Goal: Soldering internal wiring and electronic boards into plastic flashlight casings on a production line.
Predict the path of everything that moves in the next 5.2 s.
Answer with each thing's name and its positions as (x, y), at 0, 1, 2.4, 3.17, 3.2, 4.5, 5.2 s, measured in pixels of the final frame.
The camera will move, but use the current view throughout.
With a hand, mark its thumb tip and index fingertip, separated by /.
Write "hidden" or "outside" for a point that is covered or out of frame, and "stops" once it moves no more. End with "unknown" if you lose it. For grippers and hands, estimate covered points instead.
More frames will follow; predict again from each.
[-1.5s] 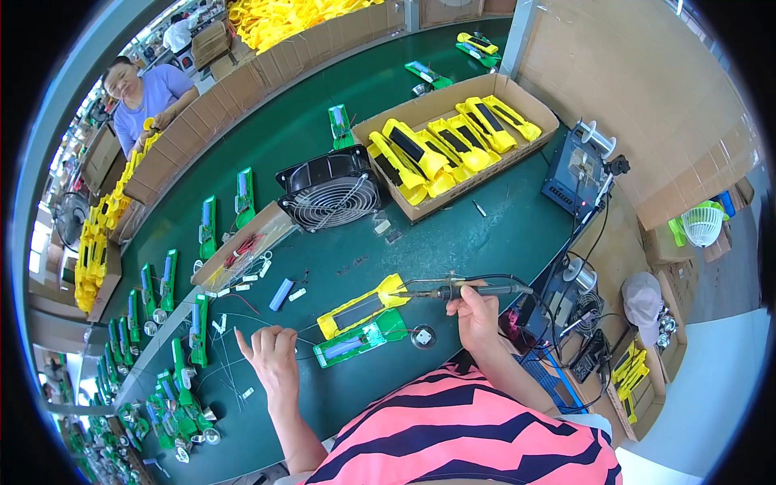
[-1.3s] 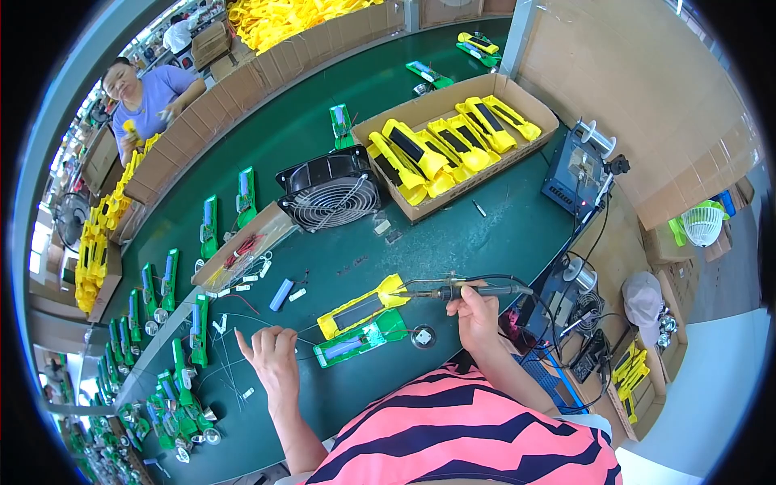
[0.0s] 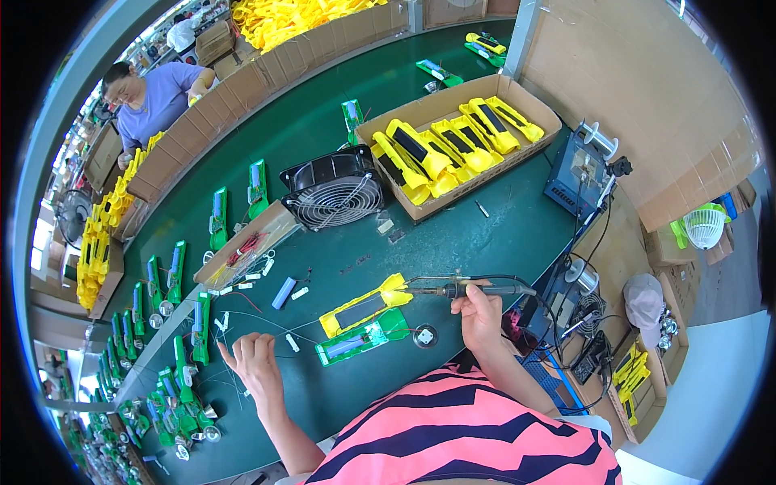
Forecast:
soldering iron: hidden (473, 286) (487, 278) (621, 300) (618, 296) (579, 250) (578, 248)
bunch of thin clear strips: (236, 339) (193, 353) (298, 310) (472, 266) (471, 266) (247, 316) (240, 338)
left hand: (269, 343)/(268, 342) (129, 374)/(129, 368) (352, 302)/(362, 289) (466, 276)/(460, 265) (464, 275)/(460, 265) (254, 324)/(243, 333) (247, 367)/(241, 365)

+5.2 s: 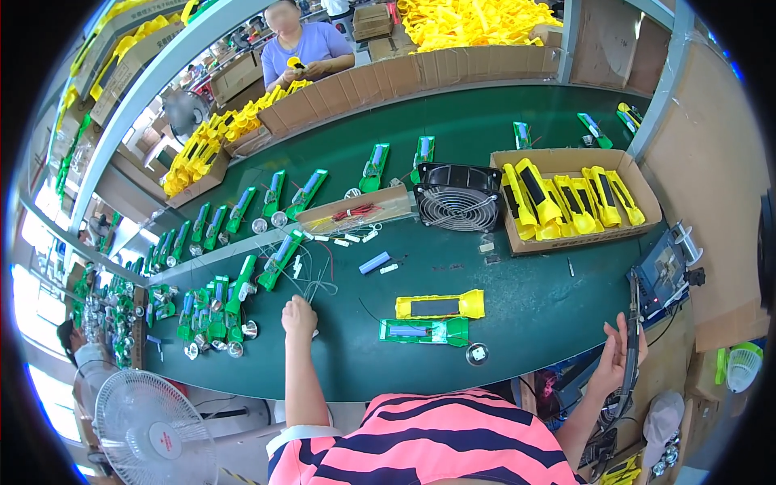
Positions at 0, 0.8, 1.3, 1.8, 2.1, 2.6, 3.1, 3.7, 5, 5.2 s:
soldering iron: (633, 333) (628, 333) (653, 356) (660, 328) (648, 329) (623, 313) (606, 238) (631, 232) (618, 274) (612, 284)
bunch of thin clear strips: (310, 285) (272, 181) (340, 215) (326, 212) (322, 189) (358, 139) (551, 231) (580, 253) outside hidden
left hand: (302, 312)/(297, 307) (267, 207)/(275, 211) (331, 238)/(330, 226) (323, 222)/(321, 215) (308, 204)/(307, 206) (332, 162)/(330, 165) (525, 234)/(526, 221) (574, 271)/(574, 259) outside unknown
right hand: (613, 337)/(634, 325) (606, 335)/(629, 323) (647, 342)/(655, 337) (652, 308)/(657, 304) (638, 316)/(645, 309) (615, 328)/(628, 303) (563, 243)/(598, 206) (610, 234)/(631, 207) (567, 281)/(622, 267) (577, 281)/(616, 270)

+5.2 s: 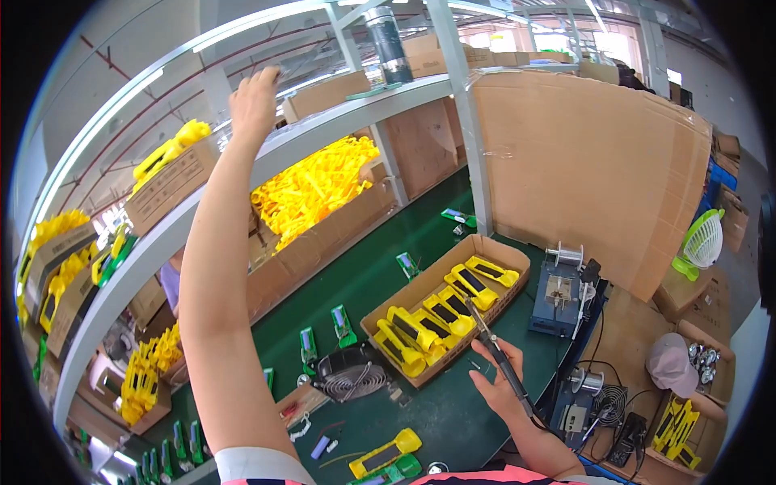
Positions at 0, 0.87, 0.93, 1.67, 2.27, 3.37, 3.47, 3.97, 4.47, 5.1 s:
soldering iron: (498, 355) (528, 334) (519, 336) (457, 285) (513, 318) (477, 363) (490, 371) (442, 449) (423, 451) (459, 458)
green flashlight casing with battery: (308, 349) (308, 349) (308, 349) (308, 349) (258, 338) outside outside outside stops
left hand: (270, 88)/(273, 75) (262, 81)/(269, 89) (251, 91)/(250, 112) (309, 413)/(302, 405) (272, 343)/(254, 334) outside outside outside/(324, 484) (393, 484)/(391, 478) (391, 484)/(391, 476)
right hand: (468, 375)/(494, 344) (513, 348)/(526, 323) (502, 351)/(516, 326) (450, 303)/(456, 281) (501, 336)/(511, 312) (471, 377)/(475, 355) (475, 382)/(479, 360) (434, 468)/(428, 443) (419, 466)/(408, 444) (448, 465)/(448, 454)

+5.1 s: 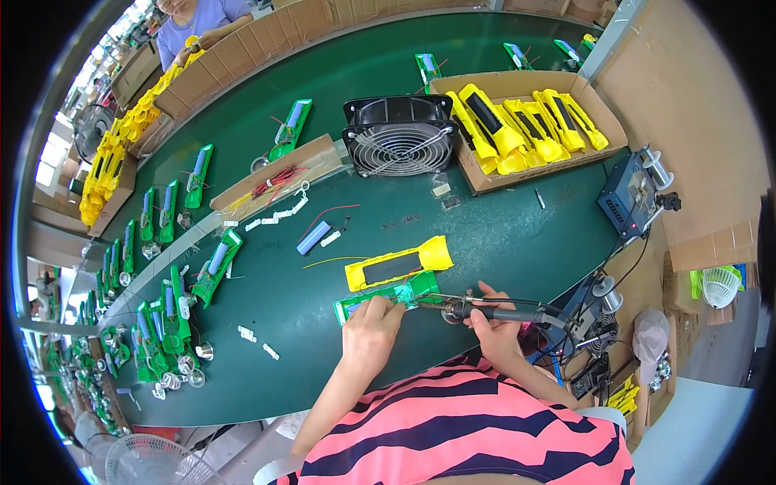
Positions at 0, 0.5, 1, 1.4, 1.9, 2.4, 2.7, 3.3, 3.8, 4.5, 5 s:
soldering iron: (485, 312) (482, 314) (483, 312) (483, 311) (483, 311) (490, 307) (510, 302) (560, 277) (581, 176) (549, 155) (579, 224)
yellow flashlight casing with solar panel: (396, 266) (396, 266) (396, 266) (396, 266) (396, 266) (396, 266) (396, 266) (379, 276) (229, 126) (214, 131) (214, 131)
green flashlight casing with battery: (388, 298) (388, 298) (389, 298) (390, 297) (389, 297) (389, 297) (391, 297) (395, 295) (252, 137) (228, 130) (228, 130)
green flashlight casing with battery: (199, 176) (199, 176) (199, 176) (199, 176) (199, 176) (199, 176) (199, 176) (199, 176) (199, 176) (189, 207) (183, 237)
yellow flashlight casing with solar panel: (489, 118) (489, 118) (489, 118) (489, 118) (489, 118) (489, 118) (489, 118) (489, 118) (489, 118) (489, 111) (504, 187)
left hand: (393, 319)/(399, 307) (393, 319)/(399, 308) (392, 318)/(398, 307) (392, 318)/(398, 307) (392, 317)/(398, 306) (393, 316)/(397, 306) (395, 314)/(399, 303) (357, 306)/(345, 293) (234, 178)/(209, 166) (206, 176)/(193, 175) (158, 229)/(142, 226)
right hand: (468, 315)/(475, 301) (464, 316)/(470, 303) (469, 313)/(474, 300) (468, 312)/(472, 301) (465, 312)/(470, 301) (475, 309)/(480, 295) (497, 302)/(500, 289) (545, 274)/(554, 259) (552, 177)/(570, 157) (522, 148)/(535, 117) (545, 223)/(561, 193)

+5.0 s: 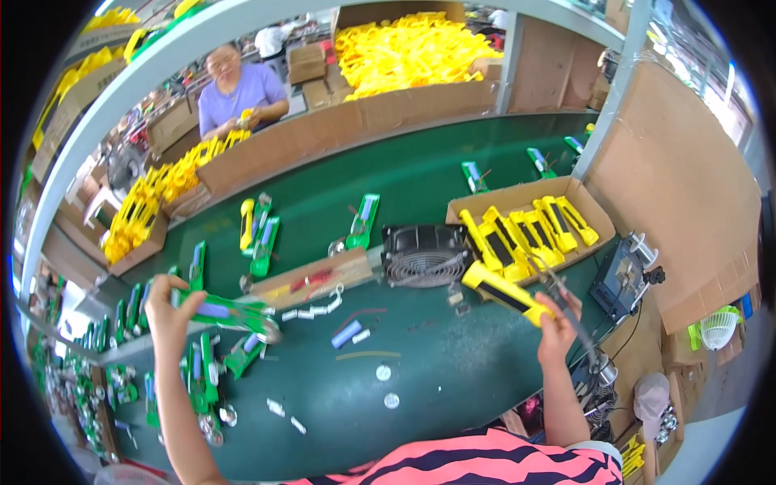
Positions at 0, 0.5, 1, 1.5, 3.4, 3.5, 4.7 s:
soldering iron: (570, 315) (485, 377) (471, 383) (475, 397) (481, 381) (481, 381) (494, 377)
green flashlight casing with battery: (224, 313) (404, 407) (384, 416) (416, 412) stops
yellow flashlight casing with solar panel: (506, 295) (441, 367) (426, 377) (426, 390) (422, 390) (423, 390) (402, 369)
left hand: (200, 300)/(186, 292) (377, 411)/(368, 403) (448, 414)/(448, 401) (393, 398)/(394, 395) (378, 398)/(381, 396) (378, 397)/(381, 395) (407, 392)/(411, 386)
right hand: (541, 318)/(554, 291) (478, 376)/(479, 362) (464, 383)/(468, 370) (461, 399)/(463, 382) (462, 399)/(461, 375) (462, 399)/(461, 374) (476, 387)/(476, 375)

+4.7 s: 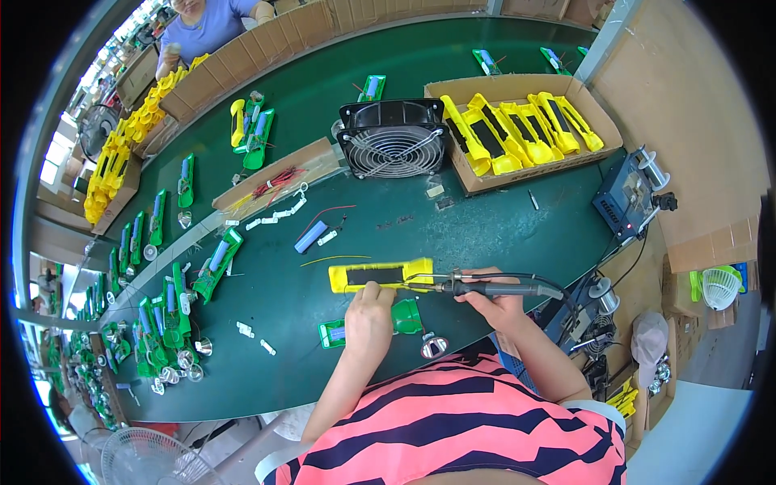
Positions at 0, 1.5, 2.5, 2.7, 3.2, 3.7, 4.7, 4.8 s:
soldering iron: (483, 287) (476, 257) (425, 283) (427, 278) (455, 289) (474, 320) (477, 318) (484, 314)
green flashlight casing with battery: (386, 323) (386, 323) (396, 305) (395, 301) (383, 299) (385, 300) stops
left hand: (385, 303)/(390, 295) (391, 287)/(394, 285) (394, 287)/(393, 280) (363, 317)/(355, 307) (393, 307)/(393, 301) (386, 308)/(384, 306) stops
right hand: (462, 298)/(462, 284) (459, 266)/(458, 256) (418, 318)/(421, 264) (421, 312)/(425, 259) (433, 306)/(444, 271) (453, 319)/(459, 309) (454, 315)/(459, 307) (461, 312)/(466, 303)

